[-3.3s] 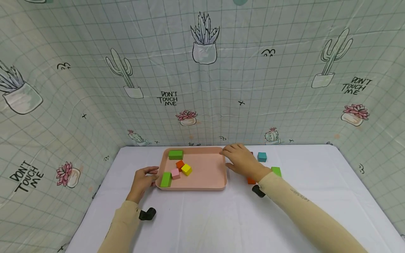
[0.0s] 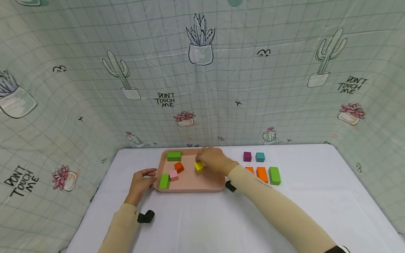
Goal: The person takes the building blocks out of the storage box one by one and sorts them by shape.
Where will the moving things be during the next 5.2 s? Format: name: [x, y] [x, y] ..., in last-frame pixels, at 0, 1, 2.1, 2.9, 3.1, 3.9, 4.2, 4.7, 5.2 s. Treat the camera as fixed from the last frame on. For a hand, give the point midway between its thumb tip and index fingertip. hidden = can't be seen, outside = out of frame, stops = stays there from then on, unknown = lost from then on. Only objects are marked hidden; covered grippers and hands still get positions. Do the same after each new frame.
yellow cube: [199, 167] [248, 151] [273, 156] stops
right hand: [202, 163] [251, 152] [275, 156] [264, 151] [250, 152] [206, 159] [197, 161] [189, 160] [184, 162]

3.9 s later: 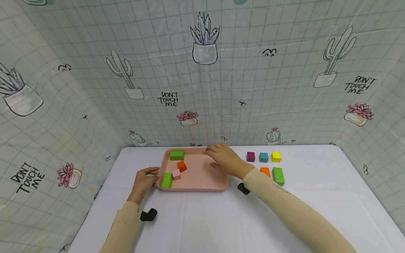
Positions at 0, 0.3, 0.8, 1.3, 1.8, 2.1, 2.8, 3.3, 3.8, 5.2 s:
red-orange cube: [182, 167] [182, 167] [182, 167] [182, 167] [182, 168] [183, 169] [192, 169] [208, 160] [234, 156] [289, 159]
right hand: [209, 159] [200, 161] [192, 160] [186, 161] [185, 165] [186, 166] [194, 166] [210, 158] [235, 156] [289, 158]

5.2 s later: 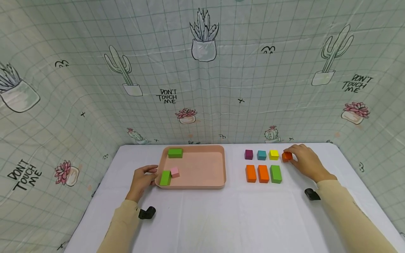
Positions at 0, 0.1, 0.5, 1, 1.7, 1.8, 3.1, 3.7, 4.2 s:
right hand: [286, 156] [286, 156] [285, 156] [284, 154] [276, 150] [273, 150] [210, 162] [192, 165] [185, 164]

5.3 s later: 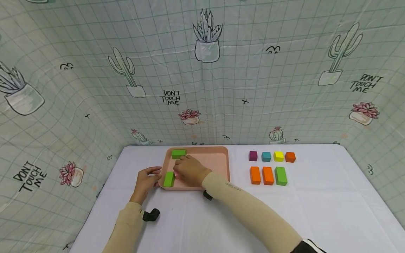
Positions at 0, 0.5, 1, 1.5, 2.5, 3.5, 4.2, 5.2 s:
pink cube: [177, 174] [182, 173] [199, 170] [218, 166] [271, 158] [305, 159] stops
right hand: [180, 172] [188, 172] [200, 168] [218, 166] [269, 158] [303, 159] [300, 157] [267, 155]

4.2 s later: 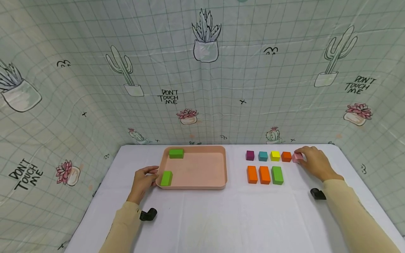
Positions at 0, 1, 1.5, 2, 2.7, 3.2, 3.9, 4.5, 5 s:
right hand: [296, 156] [264, 154] [227, 164] [203, 170] [184, 172] [175, 173] [171, 176] stops

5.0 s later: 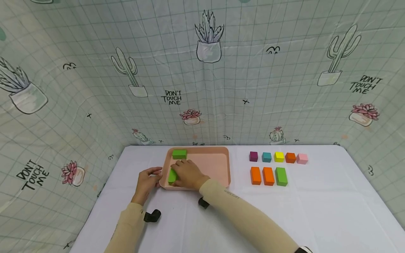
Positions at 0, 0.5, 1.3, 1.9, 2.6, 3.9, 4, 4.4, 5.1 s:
green rectangular block: [173, 176] [177, 177] [210, 163] [240, 159] [280, 162] [294, 176] stops
right hand: [175, 174] [180, 175] [211, 161] [241, 159] [281, 163] [294, 176] [293, 176] [292, 173] [261, 166]

